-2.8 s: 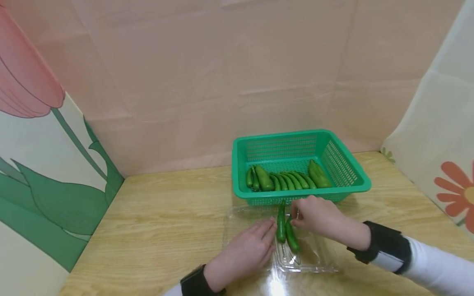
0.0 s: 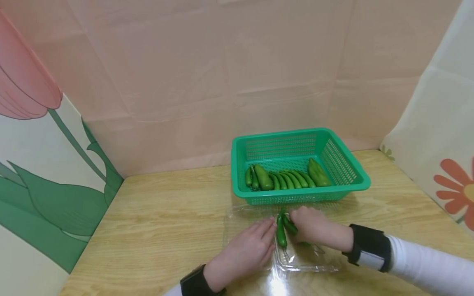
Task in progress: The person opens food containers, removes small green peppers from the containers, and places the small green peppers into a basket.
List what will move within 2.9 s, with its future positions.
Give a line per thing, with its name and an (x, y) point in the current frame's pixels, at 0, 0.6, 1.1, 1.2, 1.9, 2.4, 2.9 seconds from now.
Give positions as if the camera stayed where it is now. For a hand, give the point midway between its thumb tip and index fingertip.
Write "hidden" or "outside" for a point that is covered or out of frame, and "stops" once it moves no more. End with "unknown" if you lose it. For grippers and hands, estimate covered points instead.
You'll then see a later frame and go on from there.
small green pepper: (293, 229) (295, 228) (297, 227) (298, 227) (305, 210) (314, 187) (314, 169)
right hand: (308, 234) (310, 231) (309, 231) (309, 230) (315, 214) (324, 189) (326, 168)

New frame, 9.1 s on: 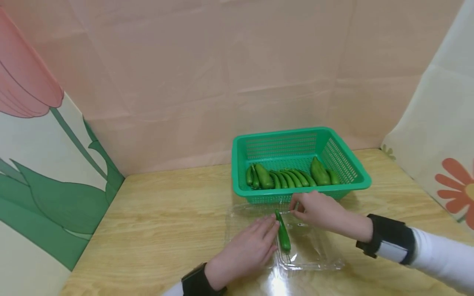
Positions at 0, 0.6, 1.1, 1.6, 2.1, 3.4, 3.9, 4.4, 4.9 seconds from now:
small green pepper: (284, 233) (284, 233) (283, 233) (283, 233) (283, 235) (291, 221) (303, 212) (311, 164) (317, 148)
right hand: (304, 214) (300, 223) (299, 230) (299, 231) (294, 230) (296, 214) (306, 201) (316, 158) (324, 142)

